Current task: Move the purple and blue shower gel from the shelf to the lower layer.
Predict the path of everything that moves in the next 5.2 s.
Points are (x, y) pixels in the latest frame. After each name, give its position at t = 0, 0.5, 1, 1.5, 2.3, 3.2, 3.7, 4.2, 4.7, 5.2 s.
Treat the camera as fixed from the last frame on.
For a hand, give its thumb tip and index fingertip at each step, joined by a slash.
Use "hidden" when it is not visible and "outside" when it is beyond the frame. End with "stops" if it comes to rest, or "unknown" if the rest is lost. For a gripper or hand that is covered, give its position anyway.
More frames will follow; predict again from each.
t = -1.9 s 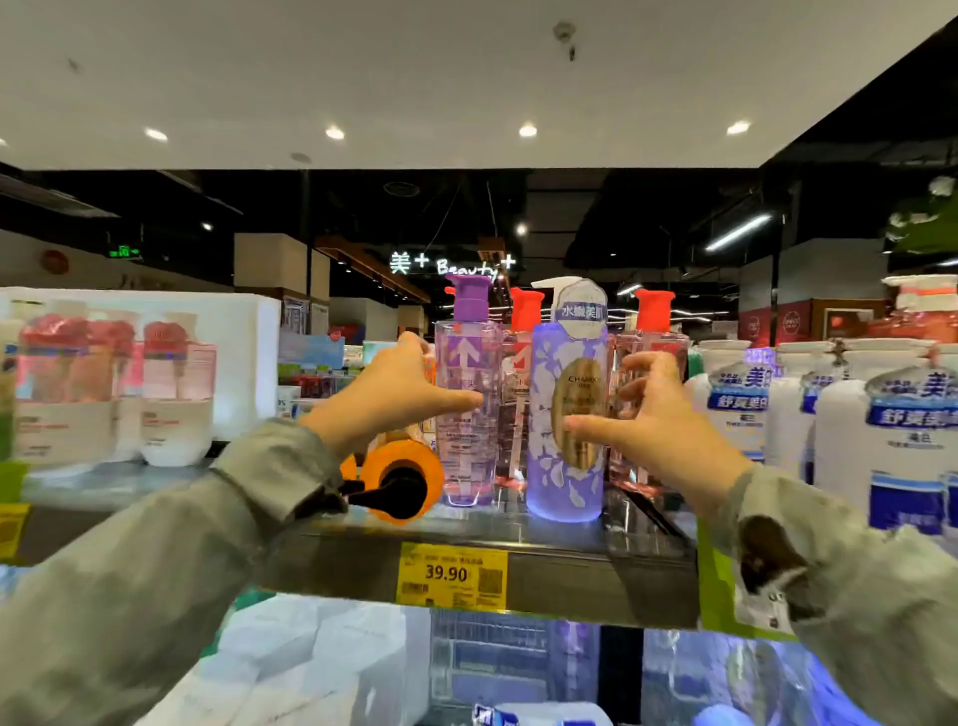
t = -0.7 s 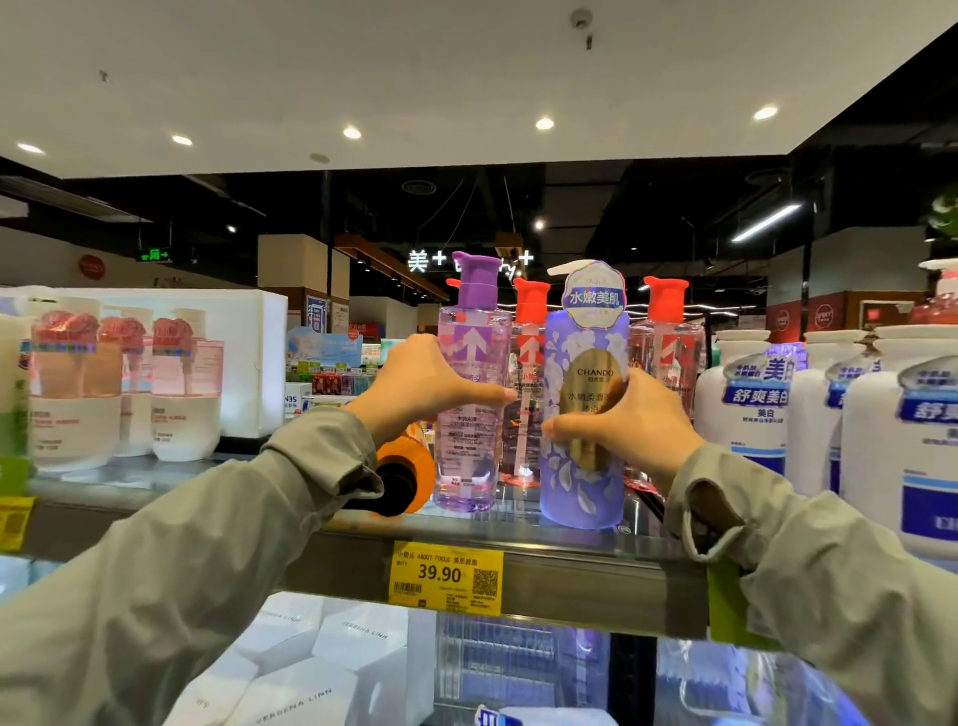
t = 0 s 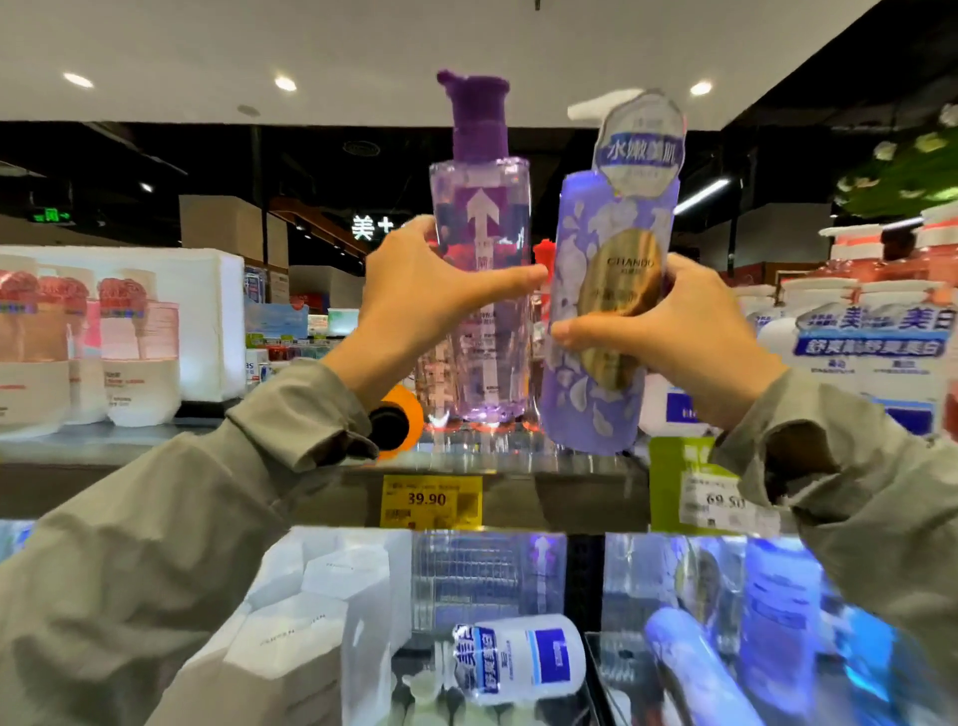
clear purple pump bottle: (484, 266) (492, 385) (574, 578) (625, 671) (541, 668) (496, 662) (431, 643) (431, 643) (430, 637) (431, 632)
blue floral pump bottle: (609, 287) (649, 442) (754, 657) (790, 709) (658, 683) (605, 686) (576, 692) (580, 691) (575, 684) (535, 658)
left hand: (551, 268)/(491, 239) (564, 407)/(498, 347) (653, 643)/(575, 535) outside/(608, 634) (600, 694)/(521, 619) (544, 694)/(478, 627) (474, 674)/(410, 609) (472, 672)/(405, 607) (472, 667)/(400, 601) (465, 662)/(402, 592)
right hand: (550, 333)/(591, 279) (584, 499)/(620, 434) (684, 717)/(737, 633) outside/(756, 671) outside/(655, 684) outside/(606, 682) outside/(593, 679) outside/(588, 661) outside/(596, 692) outside

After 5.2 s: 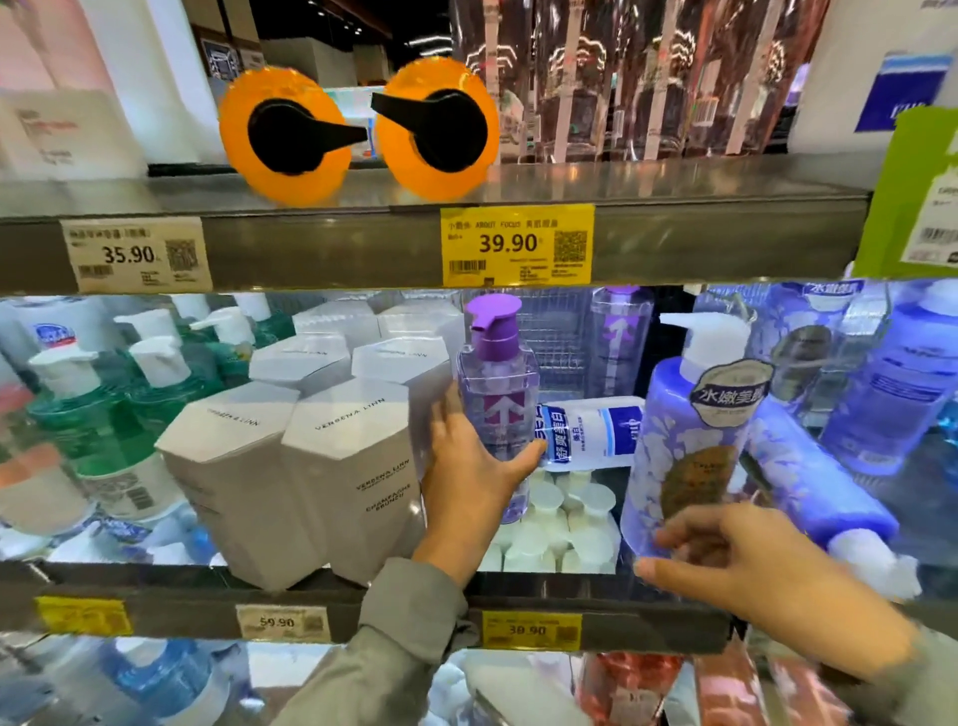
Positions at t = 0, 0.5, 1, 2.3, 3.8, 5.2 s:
clear purple pump bottle: (500, 410) (498, 405) (500, 405) (495, 406) (492, 405) (535, 363)
white EHD shower gel bottle: (581, 434) (581, 434) (581, 434) (541, 425) (564, 420) (568, 464)
left hand: (543, 436)/(465, 373) (542, 432)/(465, 373) (544, 431)/(465, 370) (534, 431)/(459, 388) (530, 432)/(454, 390) (525, 360)/(523, 360)
right hand: (633, 575)/(658, 564) (622, 505)/(617, 513) (599, 508)/(615, 511) (545, 462)/(546, 394) (527, 407)/(581, 377) (528, 466)/(580, 408)

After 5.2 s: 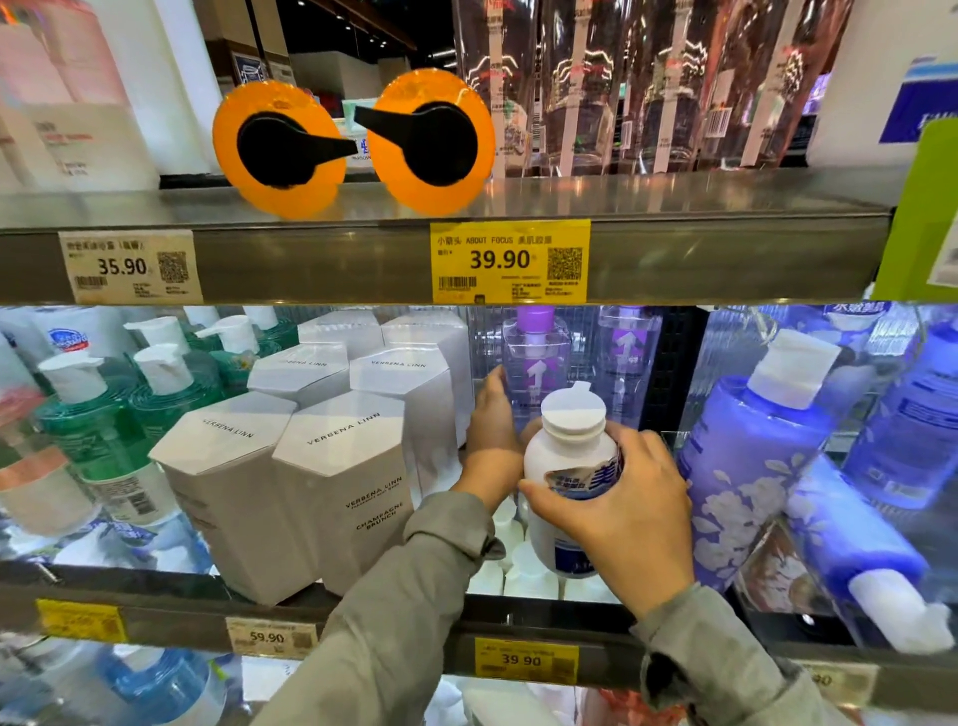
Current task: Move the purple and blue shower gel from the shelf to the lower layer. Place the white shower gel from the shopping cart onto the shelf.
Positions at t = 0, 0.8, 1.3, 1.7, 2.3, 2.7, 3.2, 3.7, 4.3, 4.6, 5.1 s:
clear purple pump bottle: (536, 379) (505, 360) (503, 351) (503, 354) stops
blue floral pump bottle: (745, 467) (745, 467) (745, 467) (745, 467) (745, 467) (745, 467) (711, 484) (715, 493) (571, 469) (538, 464) (547, 446)
white EHD shower gel bottle: (572, 482) (558, 479) (556, 476) (558, 475) (547, 483) (586, 521) (766, 600) (826, 593) (681, 523) (640, 511) (640, 507)
left hand: (527, 375)/(526, 374) (517, 382)/(495, 364) (519, 389)/(479, 377) (508, 406)/(475, 385) (548, 453)/(535, 442) (581, 471)/(573, 439) (670, 564)/(674, 478) (697, 564)/(684, 469) (582, 536)/(561, 433) (584, 519)/(510, 416) (575, 508)/(517, 439)
right hand: (524, 487)/(581, 427) (515, 491)/(571, 433) (511, 488)/(570, 425) (512, 486)/(572, 422) (495, 511)/(558, 438) (513, 534)/(598, 461) (714, 603)/(778, 516) (760, 576)/(842, 525) (623, 513)/(688, 465) (581, 506)/(650, 453) (587, 560)/(644, 465)

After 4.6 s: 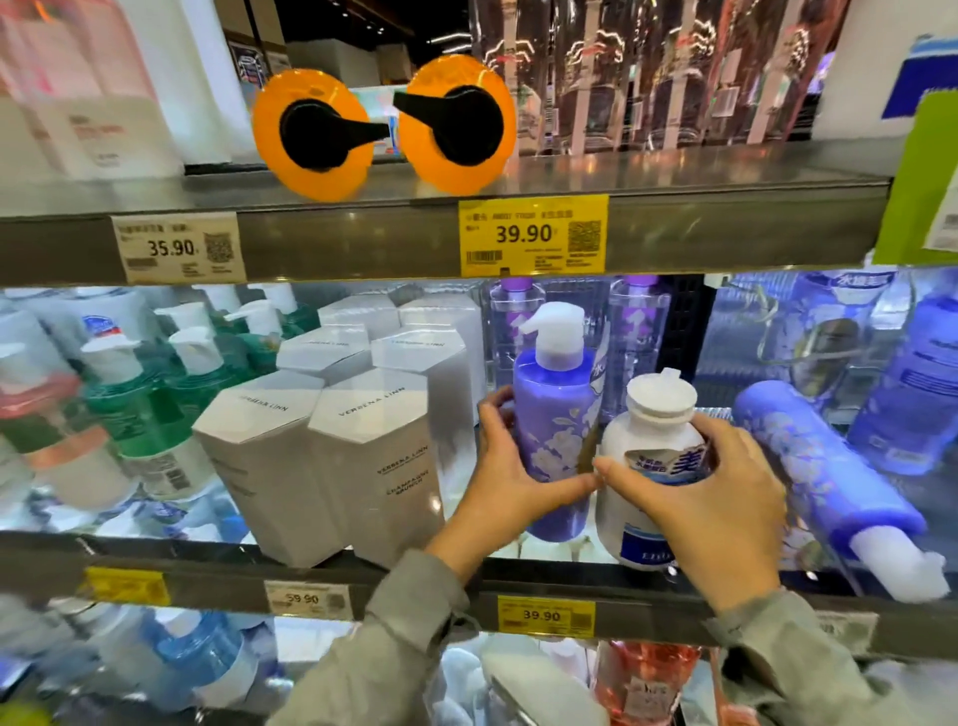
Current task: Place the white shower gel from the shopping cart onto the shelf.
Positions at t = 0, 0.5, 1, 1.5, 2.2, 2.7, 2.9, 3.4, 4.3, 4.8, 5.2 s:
blue floral pump bottle: (557, 427) (560, 415) (569, 417) (670, 443) outside outside outside outside (947, 414) stops
white EHD shower gel bottle: (651, 473) (651, 470) (666, 472) (790, 470) outside outside outside outside outside stops
blue floral pump bottle: (828, 476) (828, 476) (828, 476) (828, 476) (828, 476) (828, 476) (828, 476) (828, 476) (807, 482) (824, 482) (869, 458)
left hand: (598, 483)/(526, 390) (588, 475)/(532, 413) (603, 472)/(546, 412) (703, 480)/(641, 428) outside outside outside outside/(948, 400) (792, 515)/(815, 445) (805, 528)/(869, 460) (868, 499)/(850, 404)
right hand: (596, 469)/(660, 420) (602, 520)/(654, 431) (609, 512)/(671, 433) (750, 501)/(777, 426) outside outside outside outside outside outside outside

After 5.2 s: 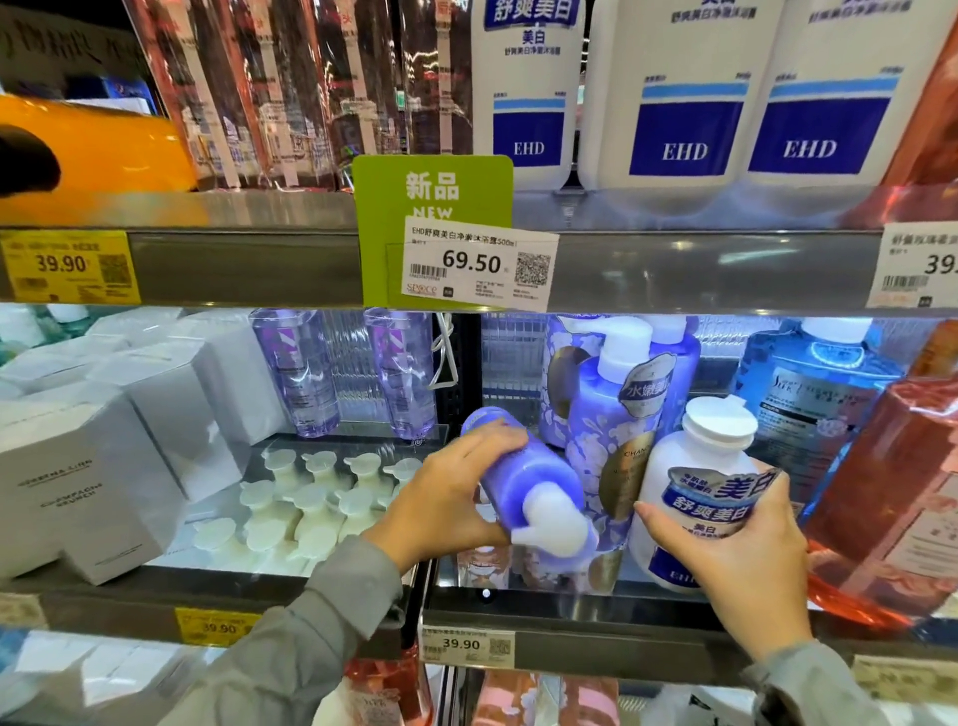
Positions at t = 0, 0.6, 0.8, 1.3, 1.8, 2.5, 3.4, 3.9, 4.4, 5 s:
blue floral pump bottle: (614, 440) (614, 440) (614, 440) (614, 440) (614, 440) (614, 440) (611, 441) (600, 442) (537, 434) (503, 409)
white EHD shower gel bottle: (699, 497) (696, 496) (695, 496) (698, 494) (693, 494) (694, 494) (696, 495) (694, 496) (677, 491) (621, 468)
blue floral pump bottle: (527, 482) (513, 436) (508, 432) (517, 425) (512, 391) (508, 374) (504, 367) (504, 367) (504, 367) hidden
left hand: (529, 521)/(525, 430) (534, 463)/(513, 389) (528, 451)/(511, 395) (540, 478)/(495, 405) (520, 431)/(491, 393) (515, 403)/(491, 383) (634, 497)/(581, 411) (619, 503)/(579, 420) (553, 491)/(530, 420) (509, 463)/(504, 394)
right hand: (635, 517)/(716, 470) (628, 516)/(715, 465) (626, 518)/(717, 467) (634, 517)/(716, 471) (627, 519)/(710, 469) (626, 519)/(712, 471) (631, 516)/(713, 470) (630, 515)/(714, 469) (615, 510)/(699, 469) (574, 494)/(636, 452)

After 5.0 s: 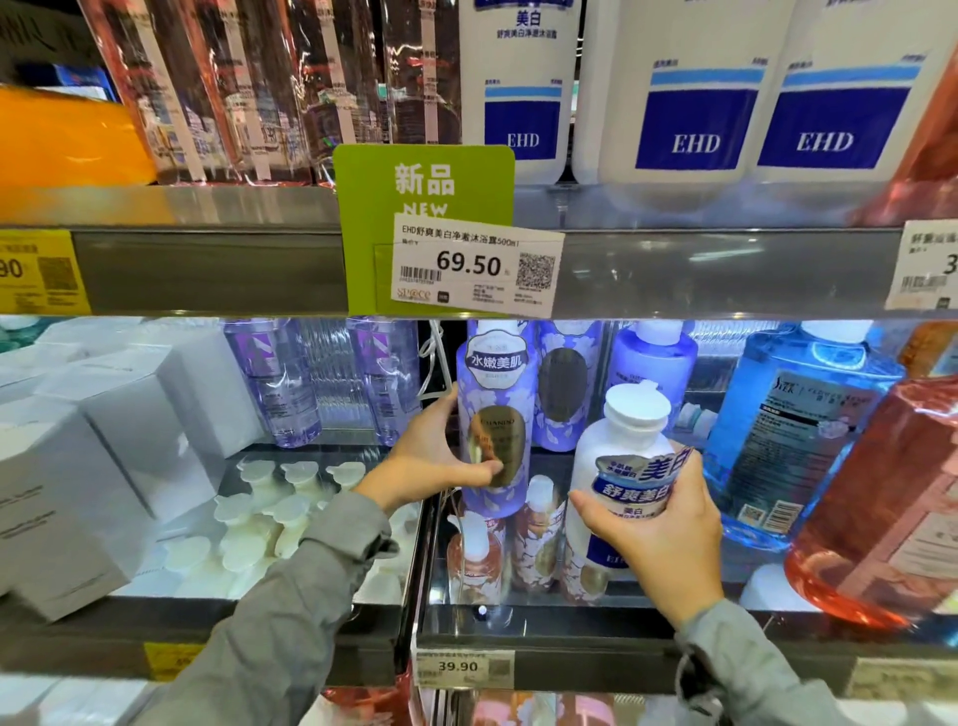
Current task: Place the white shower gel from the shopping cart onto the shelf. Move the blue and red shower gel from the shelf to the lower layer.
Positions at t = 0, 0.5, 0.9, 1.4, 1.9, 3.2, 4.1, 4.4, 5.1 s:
white EHD shower gel bottle: (623, 476) (614, 474) (607, 508) (604, 360) outside outside outside outside outside
left hand: (503, 472)/(496, 399) (503, 490)/(481, 452) (502, 533)/(490, 483) (461, 488)/(473, 422) (311, 195)/(367, 149) (408, 190)/(406, 168) (388, 206)/(410, 172) (373, 193)/(396, 161) (301, 331)/(307, 274)
right hand: (576, 506)/(635, 458) (576, 542)/(620, 452) (562, 578)/(614, 479) unknown

